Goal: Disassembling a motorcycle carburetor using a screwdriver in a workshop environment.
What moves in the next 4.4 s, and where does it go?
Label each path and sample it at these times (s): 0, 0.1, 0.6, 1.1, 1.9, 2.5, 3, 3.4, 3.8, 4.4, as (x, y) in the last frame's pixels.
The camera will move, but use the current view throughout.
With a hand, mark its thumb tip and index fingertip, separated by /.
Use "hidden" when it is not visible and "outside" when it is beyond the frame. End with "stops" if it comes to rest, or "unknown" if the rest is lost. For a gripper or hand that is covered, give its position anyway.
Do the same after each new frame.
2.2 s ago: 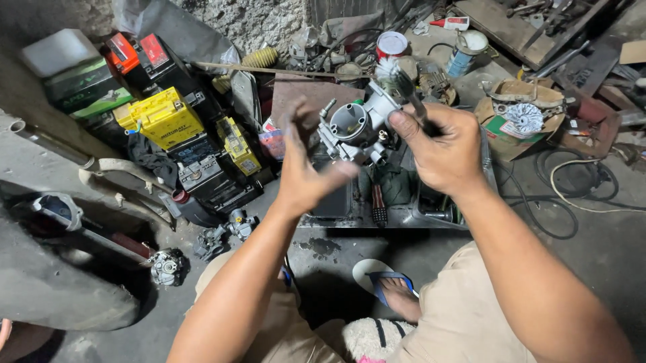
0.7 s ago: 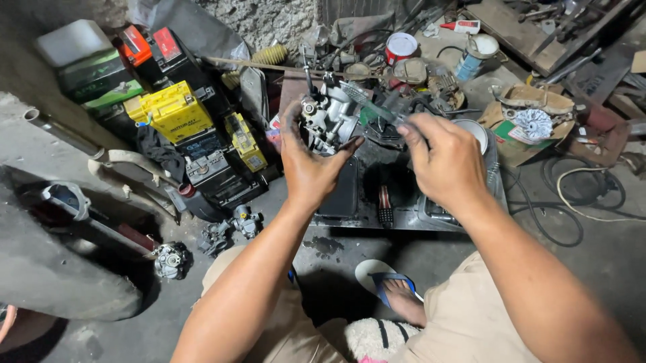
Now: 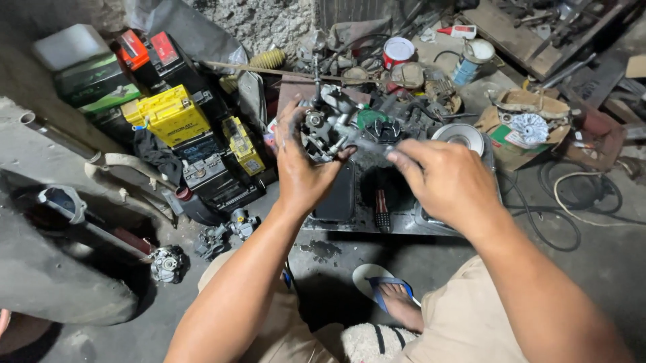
silver metal carburetor: (328, 123) (329, 122) (344, 133) (332, 125) (337, 127) (345, 130) (329, 121) (322, 120) (327, 115) (324, 115)
translucent toothbrush: (378, 148) (379, 130) (386, 127) (386, 128) (386, 130) (376, 135) (367, 130) (367, 130) (364, 155) (359, 146)
left hand: (352, 148)/(308, 113) (356, 150)/(308, 114) (359, 166)/(322, 118) (354, 152)/(305, 114) (357, 152)/(311, 122) (368, 157)/(319, 119) (358, 139)/(294, 110) (356, 145)/(296, 112) (356, 153)/(293, 109) (356, 147)/(264, 88)
right hand: (397, 159)/(395, 157) (404, 149)/(403, 146) (401, 143)/(403, 141) (408, 143)/(412, 144) (406, 142)/(411, 147) (394, 154)/(407, 157) (384, 154)/(392, 145) (384, 153)/(388, 140) (379, 175)/(382, 165) (376, 167)/(379, 152)

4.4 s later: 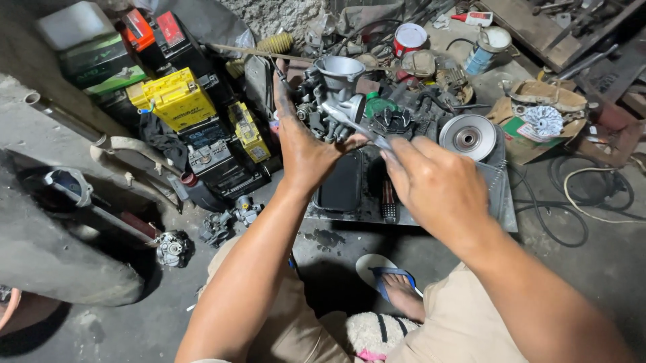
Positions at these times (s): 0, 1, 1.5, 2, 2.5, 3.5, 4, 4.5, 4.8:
silver metal carburetor: (335, 101) (324, 99) (310, 92) (306, 86) (322, 88) (314, 90) (319, 90) (322, 91) (325, 96)
translucent toothbrush: (370, 135) (352, 128) (364, 135) (356, 116) (371, 103) (380, 111) (369, 120) (384, 109) (369, 106)
left hand: (367, 136)/(274, 70) (351, 155)/(290, 89) (343, 141)/(275, 84) (349, 127)/(274, 69) (359, 125)/(291, 69) (348, 120)/(281, 61) (351, 123)/(286, 57) (352, 122)/(291, 62) (363, 124)/(298, 65)
right hand: (388, 157)/(391, 142) (376, 151)/(373, 139) (381, 155)/(380, 143) (381, 138)/(379, 124) (390, 127)/(389, 112) (398, 130)/(398, 123) (390, 130)/(391, 121) (404, 123)/(409, 115) (389, 123)/(394, 112)

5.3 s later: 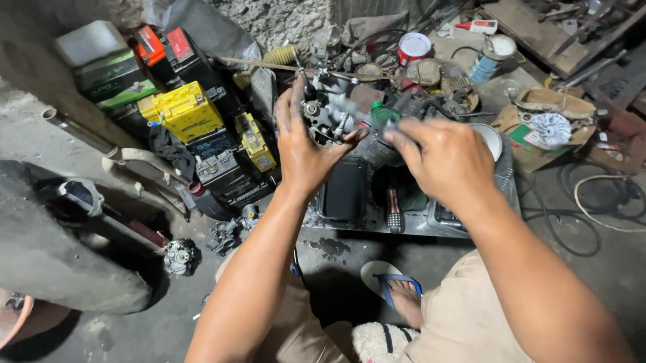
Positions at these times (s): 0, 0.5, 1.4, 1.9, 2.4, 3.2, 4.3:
silver metal carburetor: (326, 108) (333, 108) (327, 107) (343, 118) (327, 115) (330, 117) (304, 110)
translucent toothbrush: (376, 121) (383, 112) (383, 111) (377, 115) (377, 122) (383, 120) (362, 132)
left hand: (361, 134)/(300, 82) (368, 132)/(297, 73) (321, 107)/(327, 106) (326, 114)/(338, 113) (286, 112)/(343, 118) (294, 110)/(348, 124) (278, 118)/(321, 115)
right hand: (394, 138)/(397, 131) (404, 129)/(406, 119) (397, 123)/(399, 118) (394, 128)/(393, 121) (397, 130)/(392, 125) (403, 127)/(400, 123) (371, 150)/(379, 147)

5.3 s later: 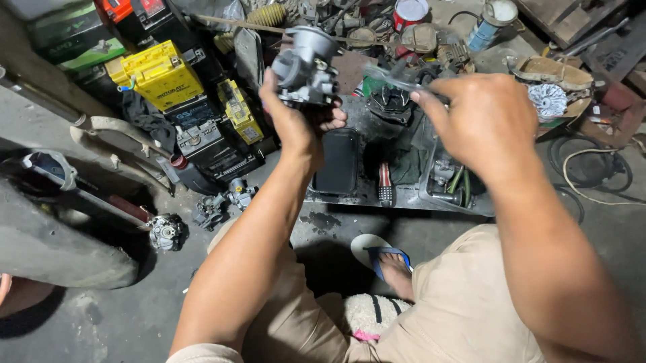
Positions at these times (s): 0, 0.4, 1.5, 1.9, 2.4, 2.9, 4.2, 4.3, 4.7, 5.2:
silver metal carburetor: (306, 71) (318, 73) (334, 82) (344, 82) (333, 77) (331, 75) (328, 75) (333, 76) (319, 75) (322, 75)
translucent toothbrush: (406, 87) (388, 84) (398, 98) (395, 69) (381, 82) (387, 84) (410, 72) (393, 79) (410, 84) (412, 75)
left hand: (267, 75)/(330, 84) (272, 73)/(344, 86) (285, 69)/(348, 103) (301, 62)/(363, 98) (289, 70)/(353, 100) (287, 66)/(351, 95) (279, 76)/(350, 97) (284, 74)/(357, 95) (268, 71)/(338, 90) (275, 69)/(343, 92)
right hand: (416, 94)/(430, 89) (404, 99)/(410, 90) (417, 111)/(421, 103) (417, 88)/(413, 89) (402, 94)/(400, 93) (413, 98)/(410, 98) (433, 87)/(424, 93) (415, 97)/(410, 96) (435, 96)/(431, 91) (439, 85)/(434, 85)

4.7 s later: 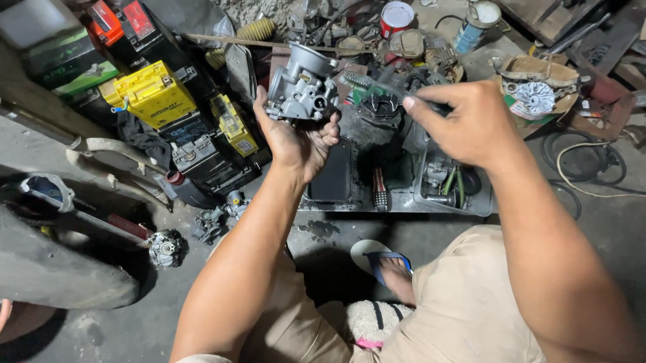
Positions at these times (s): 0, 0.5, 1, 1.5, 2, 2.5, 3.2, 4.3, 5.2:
silver metal carburetor: (303, 88) (305, 88) (294, 86) (302, 87) (301, 86) (301, 86) (300, 87) (328, 86) (335, 95)
translucent toothbrush: (391, 92) (392, 83) (379, 109) (381, 92) (374, 101) (375, 98) (350, 119) (380, 86) (377, 88)
left hand: (253, 87)/(323, 101) (259, 85)/(328, 103) (250, 92)/(314, 92) (256, 95)/(316, 91) (254, 93)/(313, 90) (256, 95)/(312, 93) (253, 87)/(313, 96) (333, 103)/(308, 85) (360, 123)/(303, 68)
right hand: (416, 103)/(412, 98) (418, 91)/(414, 91) (397, 115)/(411, 108) (394, 104)/(411, 96) (392, 112)/(404, 109) (395, 109)/(406, 107) (365, 132)/(367, 126) (401, 99)/(402, 94) (399, 102)/(406, 95)

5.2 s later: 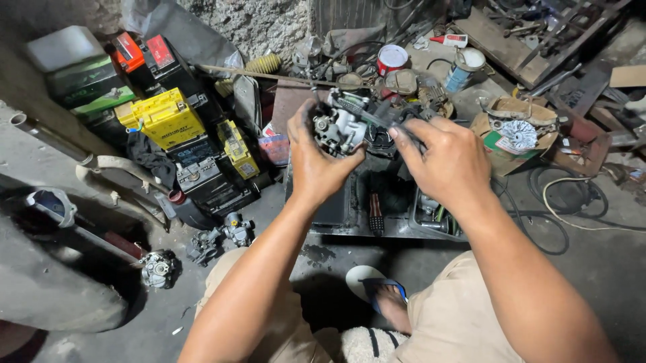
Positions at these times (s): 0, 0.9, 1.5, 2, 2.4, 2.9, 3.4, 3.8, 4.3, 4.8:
silver metal carburetor: (339, 125) (324, 116) (326, 121) (328, 120) (328, 121) (329, 119) (329, 118) (340, 122) (339, 121) (328, 118)
translucent toothbrush: (378, 120) (385, 120) (372, 140) (377, 146) (378, 147) (389, 129) (388, 122) (379, 129) (384, 118) (388, 125)
left hand: (362, 151)/(312, 101) (347, 141)/(290, 98) (350, 143)/(291, 92) (350, 147)/(289, 94) (351, 147)/(290, 94) (352, 144)/(287, 94) (339, 139)/(286, 93) (341, 138)/(288, 94) (357, 143)/(290, 91) (346, 135)/(278, 90)
right hand: (397, 133)/(403, 127) (401, 132)/(407, 128) (386, 154)/(389, 148) (391, 160)/(396, 155) (394, 160)/(397, 156) (407, 146)/(410, 140) (409, 135)/(404, 126) (399, 138)/(392, 131) (402, 136)/(404, 127) (405, 139)/(408, 131)

